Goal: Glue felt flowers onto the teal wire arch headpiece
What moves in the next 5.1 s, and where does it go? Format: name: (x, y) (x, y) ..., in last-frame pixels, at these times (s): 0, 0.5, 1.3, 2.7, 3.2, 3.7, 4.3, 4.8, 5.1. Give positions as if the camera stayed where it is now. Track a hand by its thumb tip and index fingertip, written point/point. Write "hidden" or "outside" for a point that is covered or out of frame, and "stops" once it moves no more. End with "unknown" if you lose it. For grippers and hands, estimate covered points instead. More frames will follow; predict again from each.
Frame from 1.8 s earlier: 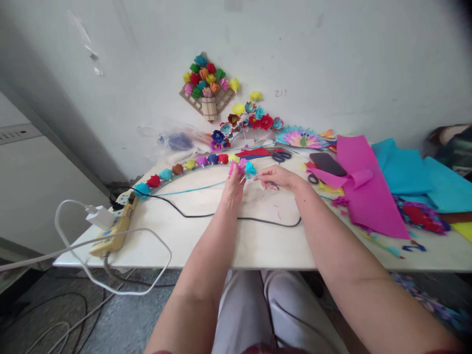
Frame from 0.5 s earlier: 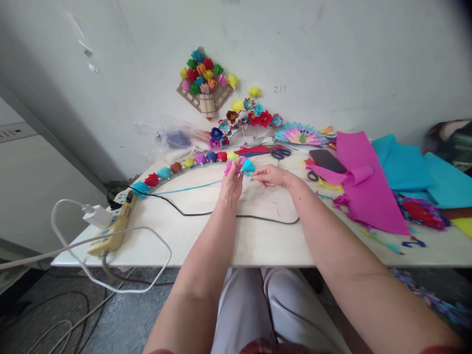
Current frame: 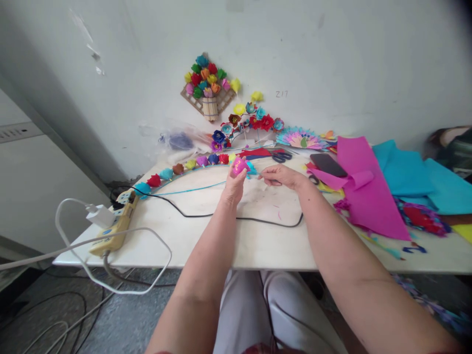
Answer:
pink flower on a teal stem: (240, 166) (237, 170) (235, 169) (214, 161) (206, 163) (204, 163) (195, 161) (181, 151) (162, 164)
left hand: (246, 168)/(238, 156) (245, 166)/(245, 159) (238, 166)/(237, 157) (238, 166)/(237, 162) (231, 166)/(231, 169) (236, 168)/(238, 171) (230, 166)/(235, 167) (238, 163)/(240, 164) (222, 160)/(223, 156)
right hand: (262, 176)/(258, 179) (261, 181)/(259, 185) (258, 179)/(256, 183) (264, 176)/(265, 182) (266, 179)/(265, 180) (266, 181)/(267, 183) (259, 181)/(258, 181) (255, 177)/(255, 173) (259, 172)/(258, 167)

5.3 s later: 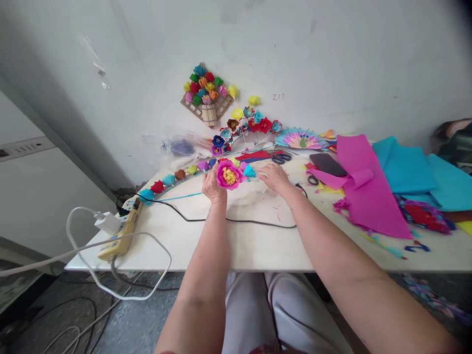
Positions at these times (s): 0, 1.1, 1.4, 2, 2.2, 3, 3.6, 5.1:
pink flower on a teal stem: (229, 175) (259, 166) (264, 161) (265, 162) (264, 162) (263, 165) (264, 170) (261, 170)
left hand: (220, 173)/(220, 164) (225, 175)/(221, 167) (227, 175)/(224, 168) (228, 176)/(226, 170) (228, 176)/(226, 170) (228, 177)/(226, 172) stops
right hand: (257, 175)/(257, 171) (251, 175)/(247, 163) (255, 170)/(251, 162) (255, 173)/(252, 159) (258, 171)/(254, 160) (258, 171)/(257, 156) (268, 191)/(258, 169) (284, 156)/(282, 158)

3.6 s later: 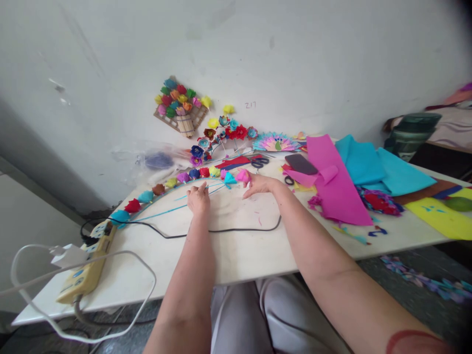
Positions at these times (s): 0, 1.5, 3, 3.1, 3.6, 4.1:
pink flower on a teal stem: (243, 177) (241, 177) (235, 171) (235, 172) (233, 171) (239, 166)
right hand: (247, 197)/(236, 176) (258, 162)/(257, 164) (258, 168)/(257, 163) (245, 176)/(244, 170) (228, 180)/(228, 171) (232, 172)/(236, 171)

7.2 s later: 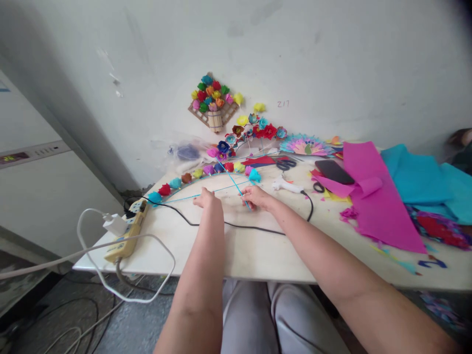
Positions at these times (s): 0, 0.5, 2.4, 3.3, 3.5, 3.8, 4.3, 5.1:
left hand: (204, 185)/(202, 187) (211, 188)/(213, 187) (227, 189)/(224, 190) unknown
right hand: (243, 199)/(240, 197) (241, 197)/(238, 193) (226, 193)/(227, 191) (229, 186)/(230, 193) (232, 186)/(231, 192) (230, 188)/(228, 190) (232, 186)/(231, 187) (233, 186)/(233, 186)

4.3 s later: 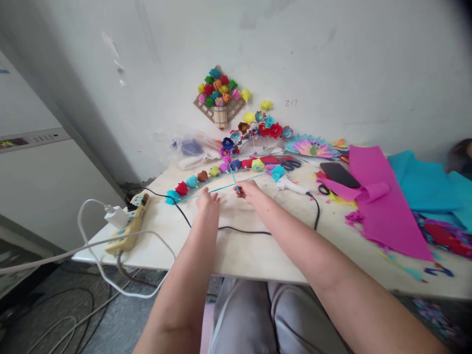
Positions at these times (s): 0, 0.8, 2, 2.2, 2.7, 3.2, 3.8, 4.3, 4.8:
pink flower on a teal stem: (232, 174) (234, 174) (240, 169) (241, 169) (259, 150) (298, 164) (295, 166) stops
teal wire arch with colorful flowers: (215, 172) (215, 172) (221, 170) (224, 169) (224, 169) (225, 169) (226, 169) (226, 165) (226, 158)
left hand: (207, 188)/(206, 189) (197, 193)/(193, 193) (222, 186)/(223, 188) (231, 185)/(228, 186) (243, 187)/(240, 187) (244, 187)/(242, 188) (244, 181)/(242, 183) (242, 174)/(239, 177) (234, 168)/(234, 166)
right hand: (236, 184)/(236, 185) (238, 184)/(238, 184) (241, 177)/(242, 179) (242, 181)/(242, 183) (258, 174)/(256, 176) (306, 184)/(305, 182) (303, 182)/(305, 180) (252, 169)/(251, 170) (246, 147)/(246, 147)

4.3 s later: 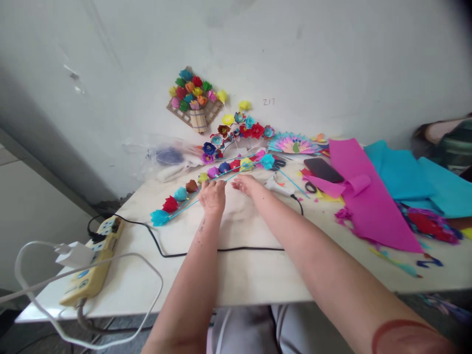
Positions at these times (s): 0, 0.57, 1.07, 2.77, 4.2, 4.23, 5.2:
teal wire arch with colorful flowers: (204, 178) (206, 171) (193, 106) (216, 172) stops
left hand: (225, 183)/(223, 185) (216, 178)/(215, 176) (211, 161)/(209, 163) (228, 194)/(225, 194) (219, 191)/(221, 189) stops
right hand: (237, 175)/(235, 176) (227, 152)/(228, 153) (194, 90)/(191, 92) (210, 178)/(209, 178) (275, 191)/(282, 185) (275, 191)/(283, 185) unknown

